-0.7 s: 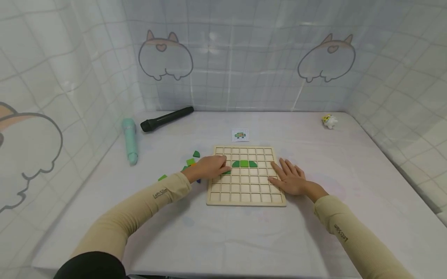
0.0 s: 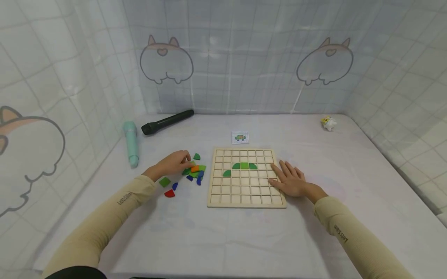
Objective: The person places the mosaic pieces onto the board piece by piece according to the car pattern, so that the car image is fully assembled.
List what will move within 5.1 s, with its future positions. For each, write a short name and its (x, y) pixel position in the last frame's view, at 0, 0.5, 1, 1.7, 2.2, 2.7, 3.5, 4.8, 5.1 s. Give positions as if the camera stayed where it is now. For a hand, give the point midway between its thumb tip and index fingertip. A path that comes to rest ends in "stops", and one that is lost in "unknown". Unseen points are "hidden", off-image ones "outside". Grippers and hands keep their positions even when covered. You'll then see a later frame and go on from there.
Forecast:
light green square piece: (192, 164) (191, 164) (191, 164) (189, 163) (204, 162) (227, 167) (236, 172) stops
left hand: (185, 165) (181, 166) (182, 167) (179, 166) (195, 164) (219, 169) (227, 175) (222, 170) (200, 164)

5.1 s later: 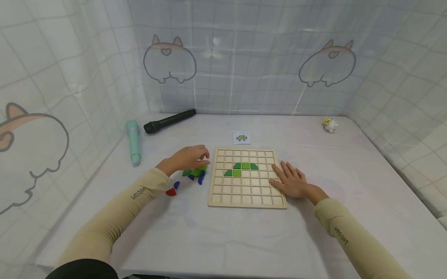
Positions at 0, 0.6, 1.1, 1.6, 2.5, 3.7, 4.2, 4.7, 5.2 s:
orange square piece: (199, 165) (199, 165) (198, 164) (198, 164) (215, 161) (246, 172) stops
left hand: (202, 163) (187, 169) (188, 168) (187, 169) (205, 164) (236, 174) (236, 175) (221, 164) (188, 165)

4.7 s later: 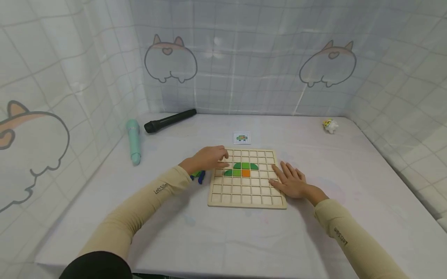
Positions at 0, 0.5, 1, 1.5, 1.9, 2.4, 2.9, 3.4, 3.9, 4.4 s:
red quarter-circle piece: (172, 191) (172, 191) (172, 191) (173, 188) (174, 186) (190, 178) (235, 173) (257, 172) stops
left hand: (221, 164) (189, 165) (164, 188) (164, 192) (165, 192) (183, 185) (228, 178) (249, 178) stops

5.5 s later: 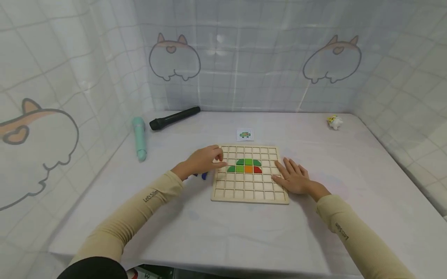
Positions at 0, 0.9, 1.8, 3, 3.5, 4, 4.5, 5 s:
dark green quarter-circle piece: hidden (202, 152) (204, 152) (264, 168) stops
left hand: (217, 165) (195, 151) (195, 153) (255, 170) (258, 171) (254, 168) (213, 157) (184, 167)

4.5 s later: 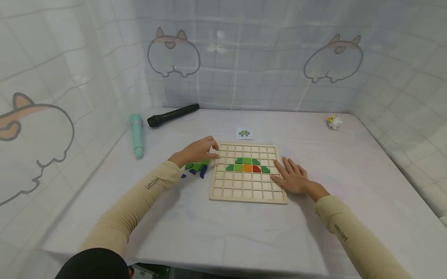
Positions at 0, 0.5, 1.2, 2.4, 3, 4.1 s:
dark green quarter-circle piece: (189, 167) (189, 167) (189, 163) (214, 171) hidden (230, 175)
left hand: (212, 156) (183, 166) (180, 165) (204, 170) (217, 176) (220, 183)

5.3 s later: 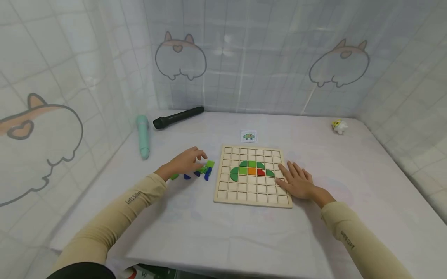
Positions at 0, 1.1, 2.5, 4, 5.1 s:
light green square piece: (210, 164) (210, 164) (243, 178) stops
left hand: (199, 164) (201, 165) (234, 180) (192, 169) (194, 171)

